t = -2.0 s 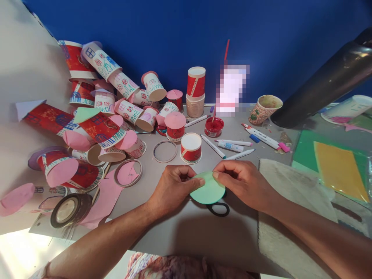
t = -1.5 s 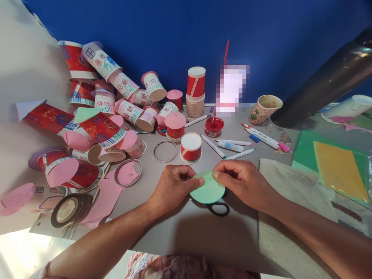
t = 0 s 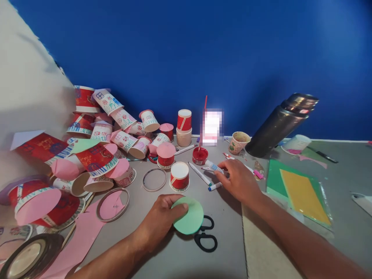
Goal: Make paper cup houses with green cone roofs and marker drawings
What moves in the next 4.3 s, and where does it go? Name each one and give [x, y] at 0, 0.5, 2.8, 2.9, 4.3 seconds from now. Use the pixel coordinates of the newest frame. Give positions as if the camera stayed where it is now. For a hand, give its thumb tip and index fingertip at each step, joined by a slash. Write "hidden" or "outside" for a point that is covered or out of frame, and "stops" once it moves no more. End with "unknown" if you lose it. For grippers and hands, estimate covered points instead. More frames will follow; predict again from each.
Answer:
white and blue glue tube: [216, 168] [219, 175] [202, 211] [206, 200] [196, 210]
left hand: [194, 204]/[195, 213] [192, 199]/[195, 207] [191, 197]/[183, 208] [191, 197]/[183, 207] [191, 202]/[189, 199]
right hand: [216, 171]/[218, 171] [218, 173]/[215, 175] [201, 231]/[197, 221] [200, 209]/[199, 204] [201, 210]/[194, 214]

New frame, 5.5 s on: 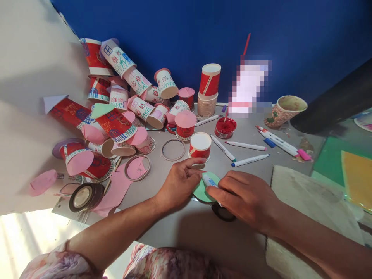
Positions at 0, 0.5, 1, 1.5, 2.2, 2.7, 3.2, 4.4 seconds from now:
white and blue glue tube: [212, 184] [212, 183] [212, 183] [212, 184] [221, 192] [242, 160] [227, 144] [235, 162]
red patterned paper cup: [200, 146] [200, 146] [200, 146] [200, 146] [200, 146] [200, 146] [205, 150] [209, 158]
left hand: [206, 175]/[207, 163] [206, 176]/[209, 165] [206, 176]/[208, 162] [206, 174]/[207, 159] [206, 170]/[206, 157] [201, 169]/[201, 166] [210, 160]/[202, 143] [206, 171]/[212, 148]
right hand: [218, 191]/[209, 191] [219, 190]/[209, 191] [219, 190]/[210, 189] [220, 190]/[209, 190] [219, 188]/[217, 188] [239, 160]/[238, 157] [219, 150]/[217, 145] [225, 168]/[226, 165]

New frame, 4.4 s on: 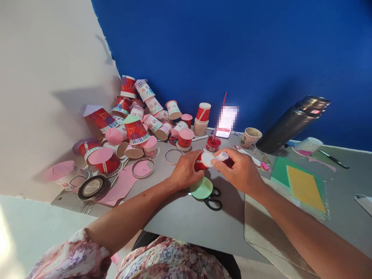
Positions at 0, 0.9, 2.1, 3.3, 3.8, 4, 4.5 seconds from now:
green paper cone roof: [201, 188] [201, 188] [201, 188] [201, 188] [204, 186] [208, 179] [203, 154]
white and blue glue tube: [221, 157] [223, 169] [226, 155] [231, 170] [232, 175] [229, 178] [232, 171]
left hand: [201, 170]/[206, 154] [201, 167]/[207, 155] [201, 171]/[206, 154] [204, 168]/[197, 149] [202, 191]/[200, 196] [204, 174]/[202, 178] [198, 151]/[196, 152]
right hand: [215, 160]/[216, 160] [220, 167]/[216, 166] [223, 151]/[225, 158] [231, 171]/[229, 170] [232, 176]/[230, 176] [233, 173]/[231, 172] [216, 154]/[213, 149]

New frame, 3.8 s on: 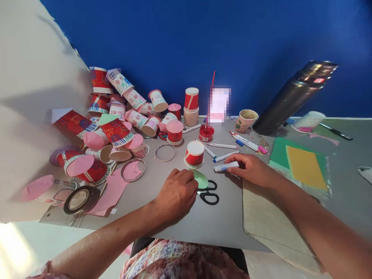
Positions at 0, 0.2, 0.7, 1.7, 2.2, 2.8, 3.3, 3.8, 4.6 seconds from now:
green paper cone roof: [199, 180] [201, 173] [195, 146] [195, 150] [196, 149] [197, 149] [180, 136] [179, 144] [184, 143]
red patterned paper cup: [194, 154] [194, 154] [194, 154] [194, 154] [197, 153] [197, 153] [193, 146] [194, 151] [195, 154]
left hand: [196, 187]/[195, 193] [194, 172]/[193, 176] [188, 146]/[185, 147] [189, 147]/[183, 152] [192, 149]/[194, 139] [200, 165]/[196, 137] [188, 145]/[186, 138] [169, 130]/[184, 132] [179, 136]/[192, 144]
right hand: [227, 167]/[225, 167] [227, 164]/[225, 163] [207, 147]/[204, 141] [194, 157]/[191, 142] [195, 155]/[192, 140] [203, 160]/[196, 134] [203, 151]/[199, 150] [207, 158]/[206, 160] [205, 159]/[206, 163]

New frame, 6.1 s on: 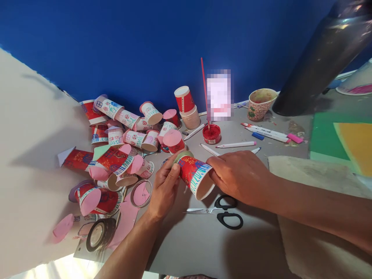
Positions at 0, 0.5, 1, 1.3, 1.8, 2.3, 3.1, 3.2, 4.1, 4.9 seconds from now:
green paper cone roof: [182, 158] [182, 158] [182, 157] [182, 155] [185, 154] [183, 154] [176, 155] [177, 156] [185, 166] [197, 166]
red patterned paper cup: [195, 176] [196, 177] [196, 176] [196, 174] [198, 173] [197, 174] [193, 168] [192, 168] [199, 172] [205, 175]
left hand: [177, 162]/[184, 151] [179, 163]/[184, 152] [179, 162]/[183, 152] [180, 160]/[185, 153] [186, 160]/[190, 162] [182, 160]/[188, 155] [175, 168]/[174, 146] unknown
right hand: [215, 168]/[215, 173] [214, 167]/[217, 173] [213, 166]/[215, 172] [214, 162]/[214, 168] [213, 161]/[214, 168] [213, 162]/[214, 169] [211, 161]/[210, 167] [212, 162]/[209, 167] [212, 162]/[203, 155] [211, 150]/[205, 152]

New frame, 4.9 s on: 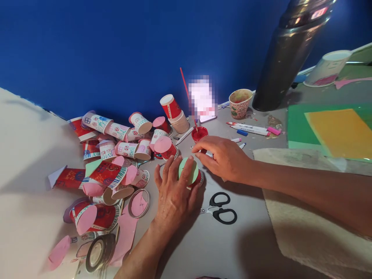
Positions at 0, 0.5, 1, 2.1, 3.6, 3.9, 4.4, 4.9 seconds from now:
green paper cone roof: [188, 170] [188, 171] [188, 171] [188, 172] [186, 172] [184, 171] [175, 169] [163, 162]
red patterned paper cup: [196, 177] [192, 183] [191, 184] [192, 184] [190, 184] [192, 182] [191, 177] [180, 177]
left hand: [196, 182]/[192, 159] [183, 180]/[180, 159] [183, 180]/[181, 159] [184, 181]/[182, 160] [179, 175]/[176, 161] [185, 180]/[172, 159] [184, 180]/[166, 156] [163, 176]/[169, 168]
right hand: [198, 153]/[194, 156] [189, 178]/[182, 162] [189, 178]/[182, 162] [189, 173]/[181, 157] [189, 175]/[183, 158] [190, 165]/[185, 154] [197, 152]/[191, 149] [199, 174]/[200, 178]

